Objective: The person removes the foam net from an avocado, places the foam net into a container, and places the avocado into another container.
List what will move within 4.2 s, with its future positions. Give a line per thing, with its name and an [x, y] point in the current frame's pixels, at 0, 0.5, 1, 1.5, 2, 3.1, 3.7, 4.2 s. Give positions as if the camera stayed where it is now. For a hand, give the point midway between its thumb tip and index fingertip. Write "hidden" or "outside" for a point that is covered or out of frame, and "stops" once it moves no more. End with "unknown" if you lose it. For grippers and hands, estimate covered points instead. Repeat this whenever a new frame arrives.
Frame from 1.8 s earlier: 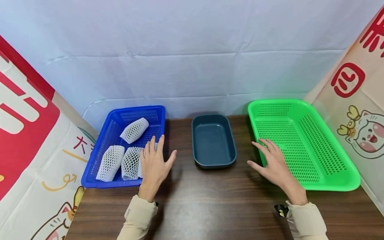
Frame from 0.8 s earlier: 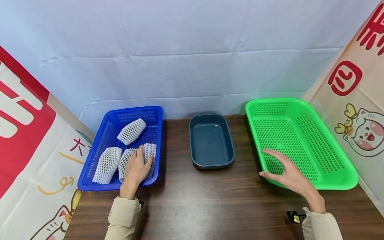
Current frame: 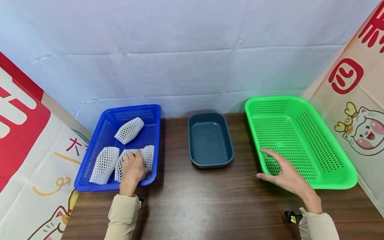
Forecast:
white foam net: [148, 157] [147, 156] [145, 150] [149, 146] [167, 152] [202, 180] [208, 187] [208, 187]
dark green avocado: [147, 158] [146, 157] [144, 152] [147, 148] [166, 154] [200, 180] [206, 187] [206, 188]
left hand: [150, 161] [150, 159] [149, 152] [152, 148] [169, 153] [203, 180] [210, 187] [209, 187]

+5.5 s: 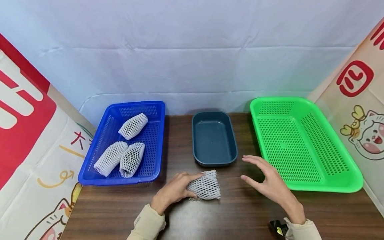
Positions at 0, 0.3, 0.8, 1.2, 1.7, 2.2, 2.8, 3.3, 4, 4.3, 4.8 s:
white foam net: [205, 185] [204, 185] [202, 185] [202, 185] [201, 185] [201, 185] [202, 183] [202, 175] [203, 170] [204, 163] [206, 154]
dark green avocado: [205, 186] [205, 186] [205, 186] [207, 185] [211, 186] [212, 187] [218, 184] [230, 168] [274, 150] [280, 151] [279, 157]
left hand: [205, 186] [204, 185] [202, 184] [202, 183] [202, 183] [201, 182] [202, 180] [198, 172] [195, 168] [195, 163] [199, 153]
right hand: [245, 168] [239, 172] [227, 178] [217, 184] [212, 185] [209, 185] [217, 180] [233, 167] [276, 150] [283, 150] [282, 154]

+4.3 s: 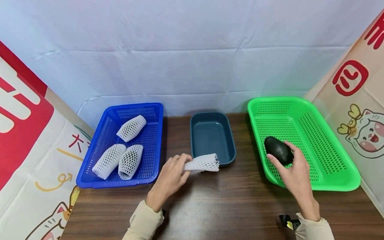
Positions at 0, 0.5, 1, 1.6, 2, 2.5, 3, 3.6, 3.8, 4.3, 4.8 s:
white foam net: [202, 163] [205, 153] [217, 147] [222, 151] [220, 151] [220, 153] [221, 152] [221, 151] [220, 150] [219, 150] [214, 145]
dark green avocado: [278, 151] [277, 157] [276, 158] [275, 158] [274, 158] [274, 159] [273, 160] [274, 162] [274, 162] [274, 162] [275, 166]
left hand: [194, 164] [197, 154] [208, 150] [213, 152] [212, 154] [214, 155] [217, 155] [215, 154] [215, 153] [213, 153] [204, 152]
right hand: [281, 149] [280, 153] [279, 154] [278, 153] [277, 154] [277, 154] [276, 155] [274, 157] [274, 157] [273, 154] [267, 159]

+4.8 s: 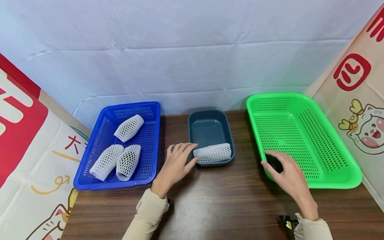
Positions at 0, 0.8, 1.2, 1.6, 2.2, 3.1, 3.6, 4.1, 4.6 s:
white foam net: [128, 162] [128, 162] [128, 162] [128, 162] [131, 156] [134, 156] [136, 157] [139, 158] [140, 159]
dark green avocado: [127, 163] [127, 163] [127, 163] [128, 161] [129, 158] [133, 158] [134, 159] [137, 159] [138, 160]
left hand: [202, 151] [178, 150] [168, 150] [154, 150] [135, 152] [137, 157] [138, 161] [142, 160] [142, 162]

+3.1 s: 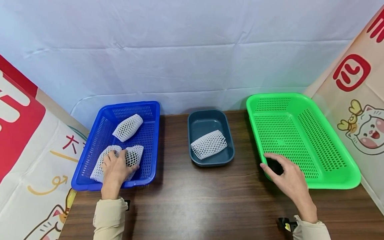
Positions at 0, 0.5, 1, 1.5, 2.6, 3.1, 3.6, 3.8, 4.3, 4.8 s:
white foam net: [133, 157] [135, 158] [138, 158] [139, 159] [138, 150] [137, 147] [148, 144] [154, 146] [171, 152] [186, 163]
dark green avocado: [131, 158] [133, 159] [136, 160] [137, 161] [136, 153] [135, 149] [145, 147] [151, 149] [168, 154] [184, 165]
left hand: [136, 157] [137, 161] [140, 160] [141, 162] [139, 152] [139, 149] [150, 148] [156, 149] [172, 156] [185, 166]

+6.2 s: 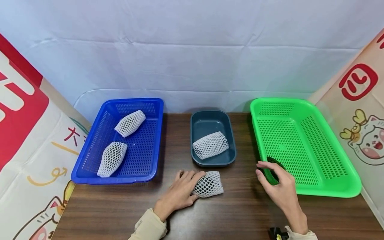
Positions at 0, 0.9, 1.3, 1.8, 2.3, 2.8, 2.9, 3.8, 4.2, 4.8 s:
white foam net: [208, 184] [205, 182] [203, 181] [201, 182] [201, 182] [202, 183] [202, 183] [203, 184] [203, 181] [199, 169]
dark green avocado: [203, 185] [202, 182] [201, 182] [201, 183] [201, 183] [202, 183] [203, 183] [210, 184] [218, 181] [230, 169]
left hand: [206, 184] [204, 181] [201, 180] [200, 180] [201, 181] [201, 182] [201, 181] [201, 181] [200, 177] [192, 166]
right hand: [262, 167] [229, 181] [223, 185] [216, 186] [215, 185] [216, 180] [216, 179] [215, 181] [218, 178] [238, 167]

